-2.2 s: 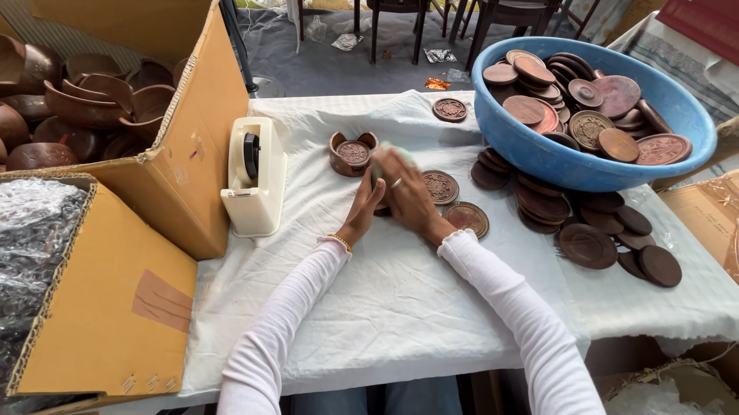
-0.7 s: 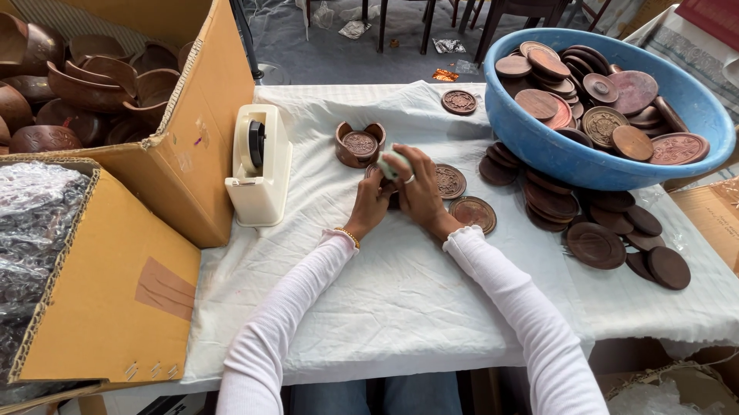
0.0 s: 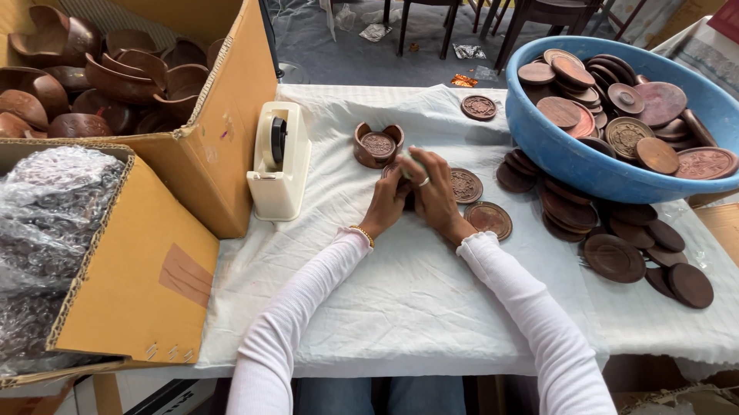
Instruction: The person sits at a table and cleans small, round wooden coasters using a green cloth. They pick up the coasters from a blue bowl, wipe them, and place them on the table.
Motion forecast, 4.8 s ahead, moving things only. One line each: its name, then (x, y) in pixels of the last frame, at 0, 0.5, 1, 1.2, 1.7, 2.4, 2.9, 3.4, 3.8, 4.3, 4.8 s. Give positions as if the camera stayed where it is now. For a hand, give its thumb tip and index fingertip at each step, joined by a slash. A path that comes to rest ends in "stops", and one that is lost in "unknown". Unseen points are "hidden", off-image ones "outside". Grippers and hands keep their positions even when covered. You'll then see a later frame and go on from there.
green cloth: (410, 167) (421, 175) (422, 162) (415, 159) (430, 156) (428, 158) (423, 163) (416, 169) (428, 164) (427, 165) (403, 175)
left hand: (406, 184)/(409, 166) (413, 187)/(412, 178) (415, 182)/(414, 168) (404, 185)/(405, 168) (414, 184)/(413, 172) (414, 183)/(414, 169) (412, 182)/(413, 162) (410, 186)/(410, 173) (420, 186)/(417, 172) (419, 185)/(415, 167) (410, 190)/(410, 183)
right hand: (409, 180)/(400, 158) (419, 175)/(415, 158) (423, 170)/(424, 147) (409, 181)/(401, 160) (425, 172)/(423, 149) (424, 170)/(425, 150) (422, 169)/(427, 146) (413, 177)/(405, 157) (432, 164)/(432, 150) (432, 165)/(427, 154) (404, 186)/(395, 166)

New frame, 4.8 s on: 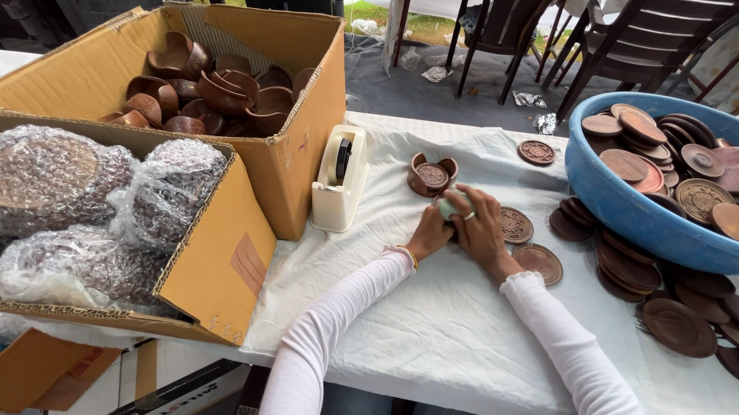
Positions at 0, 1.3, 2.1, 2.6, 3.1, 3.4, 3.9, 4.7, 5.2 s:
green cloth: (451, 204) (478, 199) (480, 203) (465, 211) (457, 211) (479, 205) (466, 208) (478, 207) (463, 212)
round dark wooden coaster: (450, 216) (470, 217) (470, 212) (459, 225) (455, 223) (463, 209) (459, 224) (462, 207) (459, 225)
left hand: (455, 220)/(455, 214) (470, 225)/(475, 210) (470, 222)/(471, 207) (463, 227)/(467, 216) (457, 231)/(460, 221) (469, 219)/(465, 205) (460, 229)/(467, 214) (465, 216)/(462, 202) (460, 227)/(466, 212)
right hand: (451, 214)/(446, 194) (481, 208)/(478, 191) (491, 199)/(482, 193) (465, 215)/(462, 202) (462, 214)/(458, 199) (485, 200)/(481, 192) (466, 212)/(464, 199) (481, 202)/(479, 191) (463, 216)/(462, 200)

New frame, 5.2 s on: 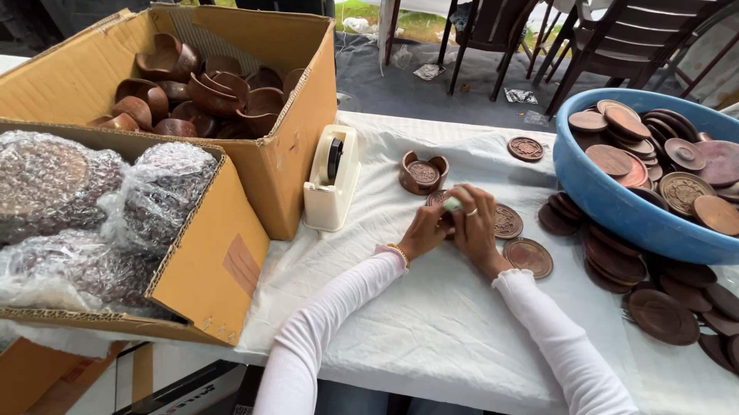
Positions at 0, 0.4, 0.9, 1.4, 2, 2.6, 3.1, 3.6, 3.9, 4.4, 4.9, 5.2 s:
green cloth: (451, 204) (451, 199) (466, 187) (464, 199) (464, 197) (464, 195) (461, 196) (460, 199) (460, 199) (465, 195) (465, 192) (458, 196)
round dark wooden coaster: (448, 218) (442, 215) (454, 210) (447, 203) (447, 206) (448, 207) (446, 205) (443, 205) (445, 212) (447, 214) (447, 215) (437, 206)
left hand: (450, 220)/(456, 205) (447, 215)/(449, 199) (452, 224)/(453, 212) (452, 215)/(449, 194) (445, 201)/(445, 194) (445, 199)/(450, 193) (444, 202)/(450, 195) (442, 203)/(446, 193) (445, 207)/(447, 192) (450, 213)/(453, 194) (447, 216)/(451, 200) (441, 209)/(442, 195)
right hand: (451, 209)/(450, 193) (451, 202)/(450, 185) (472, 190)/(473, 181) (468, 196)/(464, 186) (467, 195)/(463, 180) (457, 201)/(470, 174) (465, 199)/(469, 173) (461, 199)/(466, 175) (461, 198)/(457, 180) (463, 196)/(468, 174) (465, 195)/(474, 172) (451, 203)/(471, 173)

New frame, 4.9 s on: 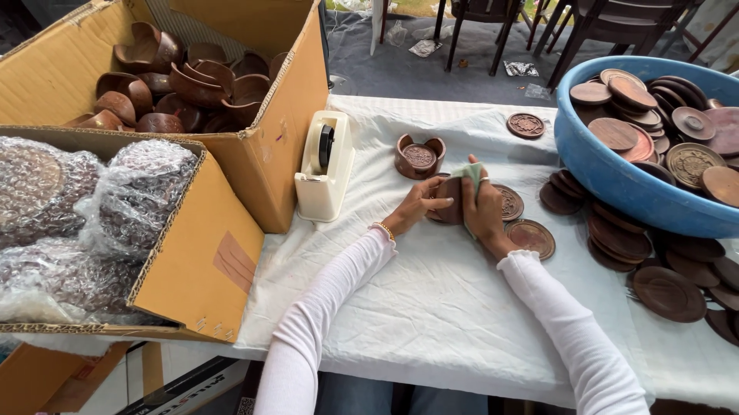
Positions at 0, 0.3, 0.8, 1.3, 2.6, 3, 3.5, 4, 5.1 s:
green cloth: (469, 174) (461, 178) (458, 177) (451, 178) (462, 178) (453, 176) (450, 171) (452, 164) (460, 172)
round dark wooden coaster: (450, 198) (440, 189) (445, 180) (442, 178) (437, 186) (434, 182) (435, 184) (436, 182) (438, 187)
left hand: (451, 199)/(454, 182) (443, 192)/(445, 177) (427, 173)/(439, 168) (422, 171)/(435, 170) (419, 163)/(441, 169) (416, 162)/(436, 162) (418, 163)/(440, 168) (409, 160)/(440, 165) (422, 165)/(445, 170)
right hand: (468, 177)/(477, 153) (455, 186)/(475, 153) (440, 199)/(437, 170) (438, 202)/(425, 178) (444, 190)/(440, 162) (432, 198)/(438, 162) (426, 208)/(431, 169) (434, 195)/(450, 155) (448, 192)/(429, 170)

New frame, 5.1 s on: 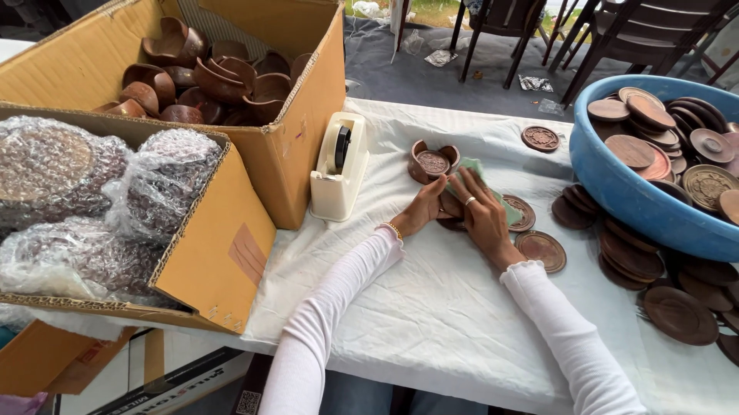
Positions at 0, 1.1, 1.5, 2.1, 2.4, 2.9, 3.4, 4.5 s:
left hand: (441, 173)/(462, 180) (425, 169)/(456, 169) (460, 197)/(462, 177) (465, 209)/(461, 185) (468, 216)/(463, 193) (461, 203)/(461, 177) (464, 210)/(464, 183) (453, 204)/(455, 183)
right hand: (465, 202)/(449, 179) (437, 218)/(453, 173) (448, 206)/(471, 164) (439, 222)/(456, 173) (439, 225)/(454, 178) (445, 215)/(468, 169) (446, 214)/(476, 165) (445, 212)/(450, 173)

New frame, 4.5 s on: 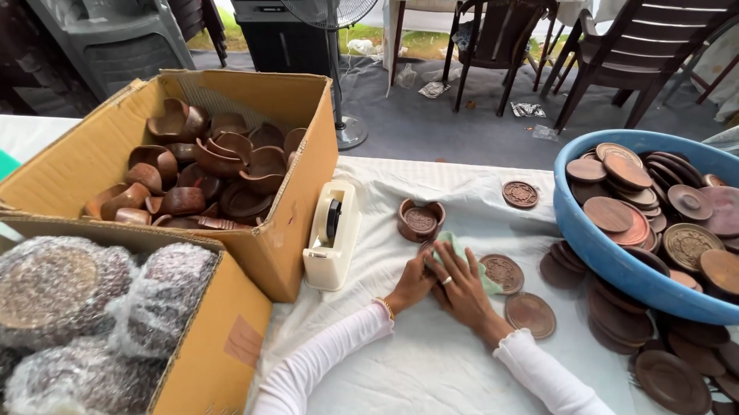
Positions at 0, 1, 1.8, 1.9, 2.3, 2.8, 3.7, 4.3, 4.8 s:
green cloth: (456, 254) (440, 260) (455, 262) (453, 263) (439, 263) (446, 259) (451, 260) (453, 259) (444, 257)
round dark wooden coaster: (436, 265) (427, 248) (439, 270) (441, 274) (426, 256) (432, 248) (445, 277) (438, 268) (432, 274)
left hand: (440, 272)/(441, 251) (423, 245)/(428, 241) (440, 274)/(447, 270) (439, 268)/(446, 274) (418, 245)/(424, 246) (428, 259)/(431, 244) (438, 276)/(442, 273) (434, 269)/(438, 278) (433, 269)/(434, 281)
right hand: (431, 284)/(433, 251) (444, 272)/(441, 246) (459, 268)/(455, 244) (459, 267)/(455, 244) (442, 276)/(436, 251) (451, 270)/(446, 246) (457, 264)/(452, 244) (456, 265)/(451, 244) (446, 269)/(440, 248)

